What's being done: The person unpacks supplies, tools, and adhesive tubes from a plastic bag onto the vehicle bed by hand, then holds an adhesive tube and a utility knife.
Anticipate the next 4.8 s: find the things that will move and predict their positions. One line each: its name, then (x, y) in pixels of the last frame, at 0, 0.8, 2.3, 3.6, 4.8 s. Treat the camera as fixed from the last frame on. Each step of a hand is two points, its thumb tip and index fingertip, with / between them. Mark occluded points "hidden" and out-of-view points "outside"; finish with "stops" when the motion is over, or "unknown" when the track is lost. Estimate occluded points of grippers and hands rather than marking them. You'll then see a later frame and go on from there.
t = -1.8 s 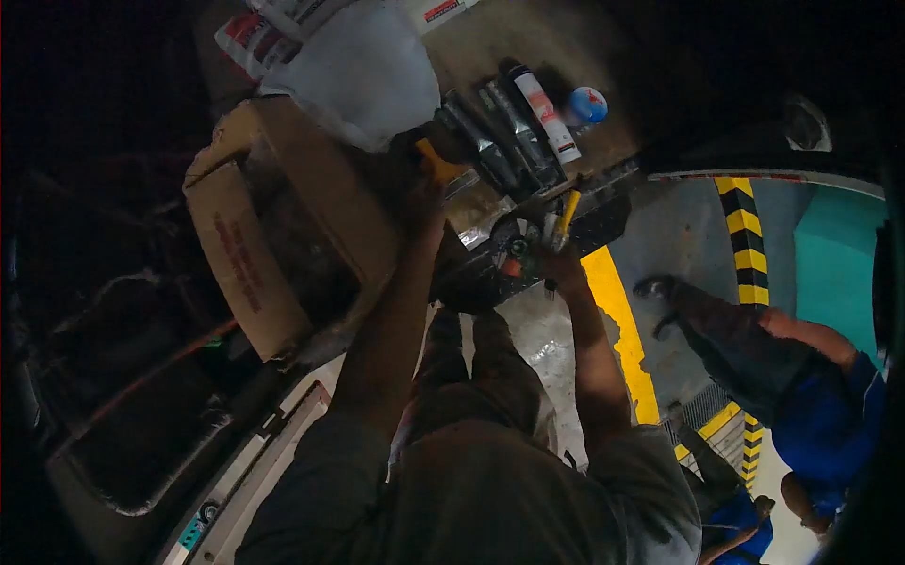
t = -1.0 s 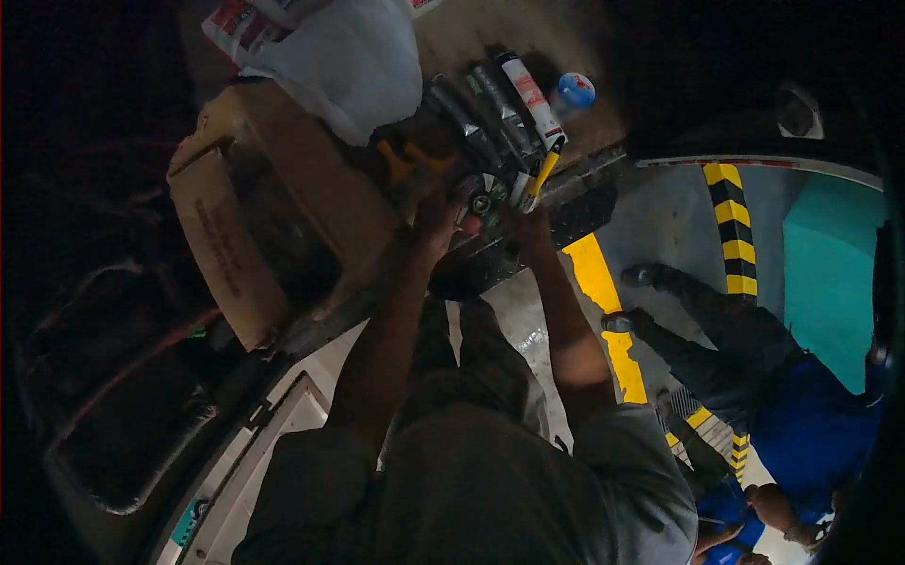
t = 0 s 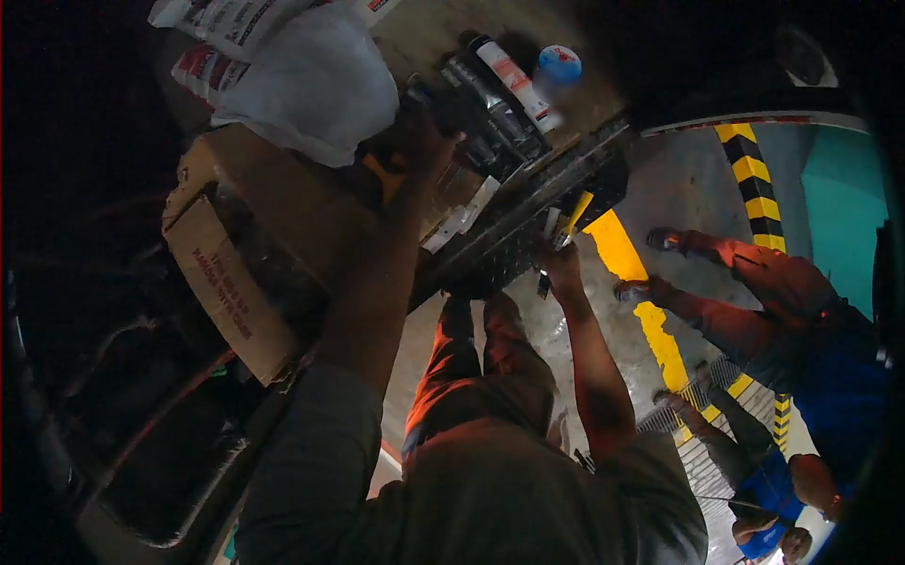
yellow utility knife with barcode card: (577, 213) (560, 199) (560, 128) (546, 189) (465, 174)
yellow utility knife: hidden hidden (571, 153) (544, 219) (493, 205)
left hand: (462, 131)/(423, 102) (474, 149)/(459, 108) (470, 137)/(441, 88) (458, 139)/(428, 88) (475, 193)/(480, 197)
right hand: (537, 241)/(538, 238) (520, 232)/(519, 234) (541, 156)/(559, 154) (520, 223)/(520, 225) (478, 225)/(478, 214)

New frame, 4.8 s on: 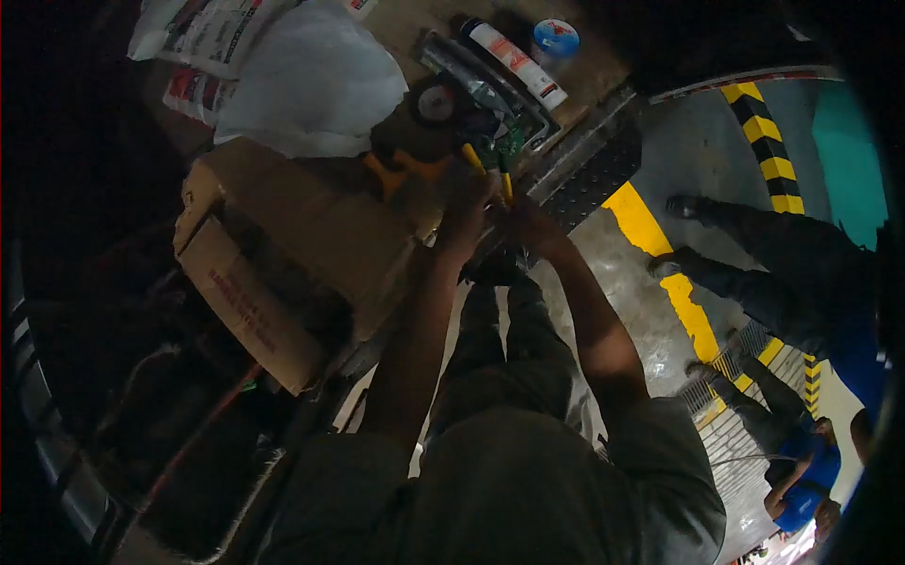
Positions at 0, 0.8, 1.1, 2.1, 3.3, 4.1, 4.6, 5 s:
white and navy adhesive tube: (515, 64) (515, 64) (515, 64) (515, 64) (512, 63) (449, 32) (493, 76) (520, 126)
yellow utility knife with barcode card: (475, 161) (436, 174) (448, 178) (466, 187) (559, 104) (304, 39) (315, 27) (332, 41)
yellow utility knife: (508, 189) (480, 177) (497, 183) (620, 145) (614, 168) (743, 219) (718, 268) (701, 316)
left hand: (488, 179)/(493, 183) (453, 187)/(453, 182) (471, 185)/(470, 183) (485, 193)/(483, 200) (544, 92)/(572, 81) (285, 1)/outside outside outside/(405, 6)
right hand: (495, 211)/(493, 200) (479, 191)/(478, 186) (497, 194)/(499, 193) (597, 148)/(598, 148) (596, 164)/(595, 166) (711, 185)/(726, 175) (689, 261)/(690, 250) (664, 337)/(661, 308)

